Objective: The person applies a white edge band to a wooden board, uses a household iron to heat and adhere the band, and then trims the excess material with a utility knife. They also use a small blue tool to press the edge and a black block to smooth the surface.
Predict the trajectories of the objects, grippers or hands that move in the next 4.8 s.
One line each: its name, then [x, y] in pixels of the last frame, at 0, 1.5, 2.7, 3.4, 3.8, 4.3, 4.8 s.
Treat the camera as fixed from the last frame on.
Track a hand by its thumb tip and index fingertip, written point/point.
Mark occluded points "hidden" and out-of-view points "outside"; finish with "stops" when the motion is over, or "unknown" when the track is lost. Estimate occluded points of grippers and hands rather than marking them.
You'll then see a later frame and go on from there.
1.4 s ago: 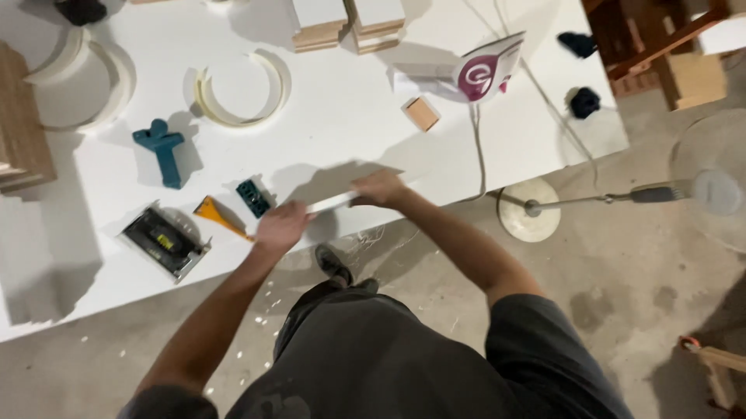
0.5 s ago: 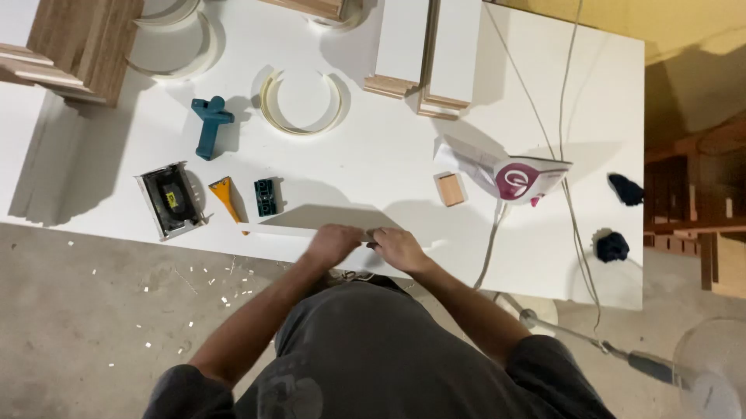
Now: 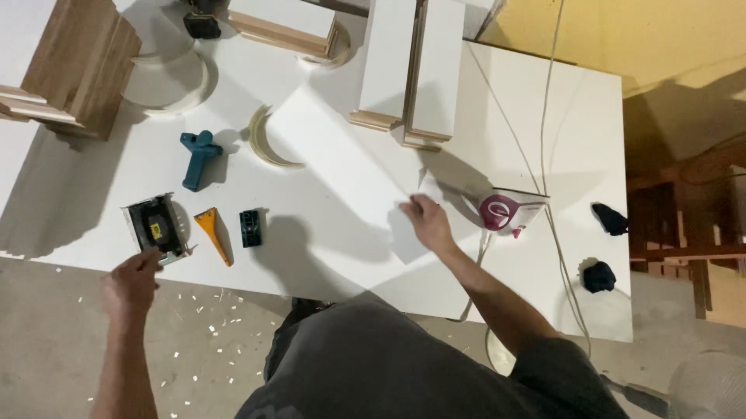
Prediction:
white laminated board: [347, 170] [386, 63] stops
white laminated board: [438, 65] [438, 65] [438, 65] [438, 65] [462, 68] [463, 98] [346, 137]
small dark teal edge trimmer block: [251, 228] [253, 225] [252, 209] stops
left hand: [162, 255]/[164, 252] [270, 231]/[234, 212] [266, 219]/[238, 195] [287, 244]/[292, 244] [286, 258]/[296, 269] [315, 239]/[319, 249] [346, 146]/[363, 148]
right hand: [400, 204]/[409, 205] [397, 297]/[428, 266] [258, 276]/[252, 282] [424, 159]/[425, 164] [444, 125]/[438, 136] [442, 164]/[443, 160] [366, 281]/[371, 234]

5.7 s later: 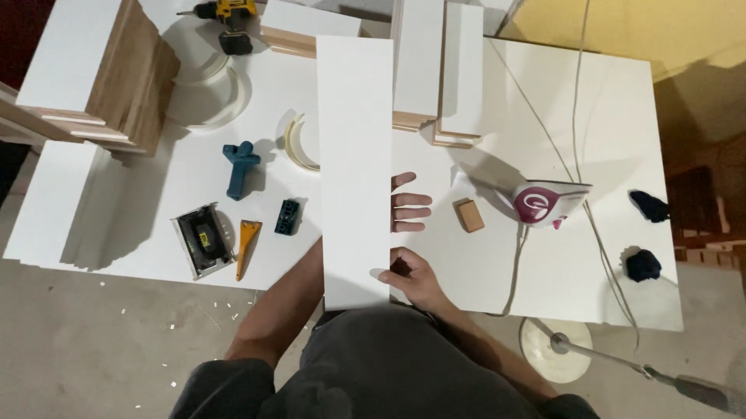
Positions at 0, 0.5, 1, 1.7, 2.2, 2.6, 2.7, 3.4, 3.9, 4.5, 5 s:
white laminated board: [356, 170] [375, 150] [361, 153] [361, 229] [358, 229] [366, 225] [360, 227] [368, 230] [367, 229] [362, 233] [362, 233]
white edge band strip: hidden hidden hidden hidden hidden hidden hidden hidden [332, 167] [311, 218] [389, 258]
left hand: [364, 172]/[411, 173] [358, 158]/[366, 171] [377, 182]/[363, 194] [305, 247]/[295, 240] [306, 248]/[294, 243] [294, 255]/[283, 243] [292, 259]/[284, 250] [286, 263]/[279, 254] [280, 259]/[276, 246] [291, 225]/[293, 219] [326, 294]/[329, 284]
right hand: [380, 277]/[387, 270] [406, 245]/[409, 217] [383, 242]/[405, 200] [408, 219]/[408, 214] [398, 213]/[401, 211] [446, 198]/[449, 178] [435, 234]/[441, 200] [278, 253]/[265, 242] [332, 174]/[337, 176] [330, 217]/[333, 217] [454, 233]/[451, 230]

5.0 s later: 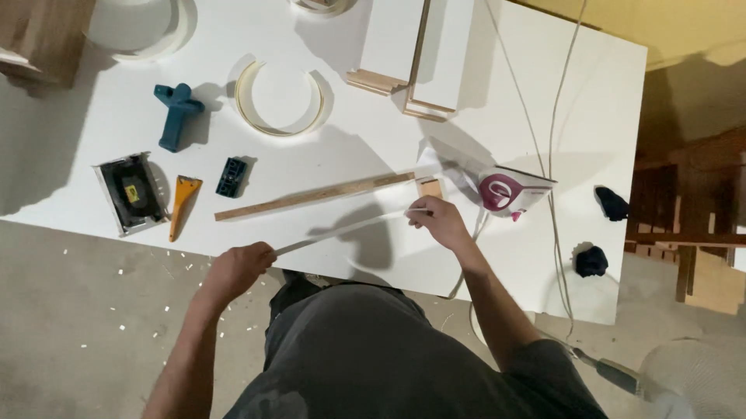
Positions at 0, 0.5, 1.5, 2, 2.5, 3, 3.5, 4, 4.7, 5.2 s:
white edge band strip: [338, 232] [311, 192] [309, 198] [309, 202] [288, 204] [288, 204] [288, 204] [288, 204] [274, 205] [276, 205]
white printed paper sheet: [443, 165] [443, 165] [443, 165] [443, 165] [440, 163] [454, 156] [388, 144] [353, 191] [356, 195] [360, 194]
left hand: [264, 265]/[269, 254] [223, 216]/[216, 209] [208, 213]/[204, 207] [321, 190]/[321, 187] [419, 149]/[413, 148] [429, 141]/[424, 136] [332, 141]/[318, 139] [293, 196]/[278, 190] [328, 200]/[329, 200] [335, 199]/[335, 198]
right hand: [409, 212]/[407, 209] [411, 173]/[412, 168] [402, 184]/[402, 179] [401, 186]/[401, 181] [476, 215]/[485, 216] [488, 212]/[498, 212] [458, 219]/[456, 219] [395, 199]/[399, 209] [391, 197]/[389, 189] [396, 192]/[393, 187]

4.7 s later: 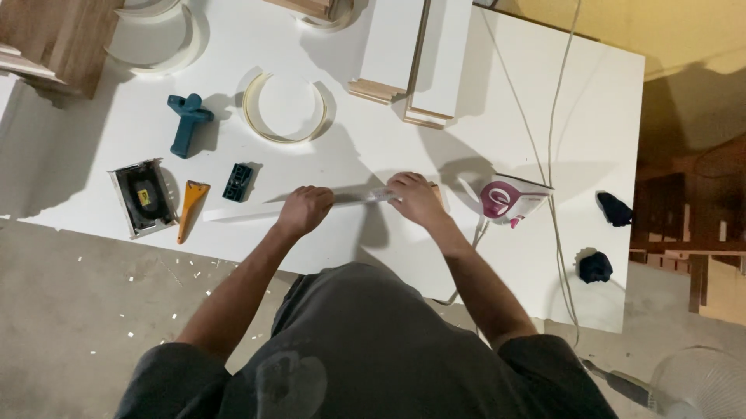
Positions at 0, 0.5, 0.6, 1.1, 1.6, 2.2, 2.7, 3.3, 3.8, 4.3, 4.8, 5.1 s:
white edge band strip: [277, 209] [280, 209] [293, 206] [304, 204] [308, 204] [305, 202] [303, 203] [278, 208] [308, 202] stops
white printed paper sheet: [357, 198] [360, 197] [366, 198] [337, 200] [337, 199] [335, 197] [327, 200] [343, 199] [317, 199] [320, 201] [330, 201] [316, 202]
purple and white clothes iron: [509, 199] [509, 199] [509, 199] [509, 199] [509, 199] [513, 175] [420, 193] [403, 191] [352, 193] [362, 193] [392, 192] [358, 196]
left hand: [330, 203]/[330, 204] [336, 203]/[336, 201] [353, 206]/[353, 200] [373, 197]/[367, 201] [372, 196]/[366, 203] [372, 194]/[366, 202] [374, 195]/[372, 198] [337, 205]/[338, 202] [307, 205]/[302, 208] [306, 207]/[300, 208] stops
right hand: [390, 200]/[388, 192] [395, 196]/[393, 191] [396, 197]/[393, 190] [400, 188]/[403, 180] [409, 187]/[412, 182] [492, 195]/[522, 187] [414, 182]/[436, 185] [393, 181]/[417, 179] [340, 189]/[366, 180] [350, 189]/[377, 179] [383, 189]/[407, 180] [348, 196]/[371, 184]

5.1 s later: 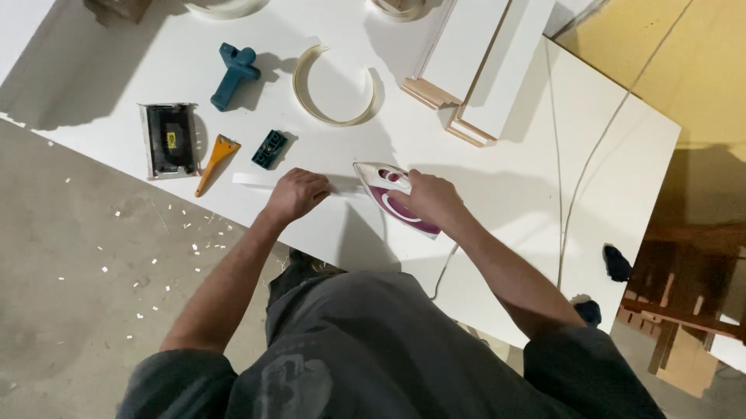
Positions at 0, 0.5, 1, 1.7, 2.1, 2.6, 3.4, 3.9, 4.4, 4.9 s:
white printed paper sheet: [347, 190] [331, 194] [336, 196] [316, 191] [293, 188] [267, 185] [260, 186] [255, 185] [236, 187] [244, 186]
purple and white clothes iron: [396, 197] [365, 194] [358, 194] [349, 193] [312, 186] [285, 181] [280, 180] [264, 178] [240, 178] [250, 178]
left hand: [329, 193]/[328, 191] [315, 195]/[311, 191] [329, 197]/[320, 197] [292, 186]/[288, 190] [261, 182]/[260, 187] [238, 179]/[238, 185] [244, 177]/[238, 181] [244, 178]/[239, 182] [210, 173]/[224, 180] [201, 176]/[223, 180]
right hand: [390, 195]/[412, 188] [353, 188]/[380, 182] [346, 189]/[373, 182] [338, 185]/[365, 182] [297, 178]/[330, 174] [264, 173]/[305, 168] [263, 175]/[302, 171] [241, 171]/[282, 168] [217, 170]/[257, 166] [224, 176]/[266, 169]

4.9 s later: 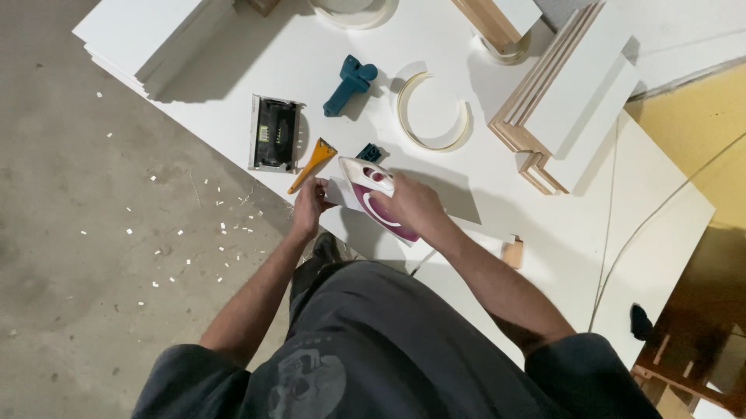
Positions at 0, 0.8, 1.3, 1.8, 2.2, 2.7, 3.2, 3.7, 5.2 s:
white printed paper sheet: [345, 196] [335, 197] [344, 196] [329, 200] [328, 199] [334, 199] [362, 198] [391, 206] [476, 232]
purple and white clothes iron: [379, 198] [356, 194] [379, 200] [352, 191] [351, 191] [362, 193] [403, 204] [436, 214] [537, 250]
left hand: [310, 179]/[325, 186] [303, 178]/[325, 186] [304, 179]/[323, 187] [303, 178]/[325, 187] [304, 179]/[326, 188] [318, 192]/[325, 198] [358, 200]/[355, 202] [390, 209]/[384, 208] [465, 224]/[449, 228]
right hand: [362, 193]/[391, 190] [344, 187]/[370, 182] [362, 193]/[391, 191] [341, 187]/[364, 181] [341, 187]/[363, 180] [350, 188]/[371, 183] [393, 199]/[417, 194] [428, 210]/[448, 205] [540, 245]/[551, 243]

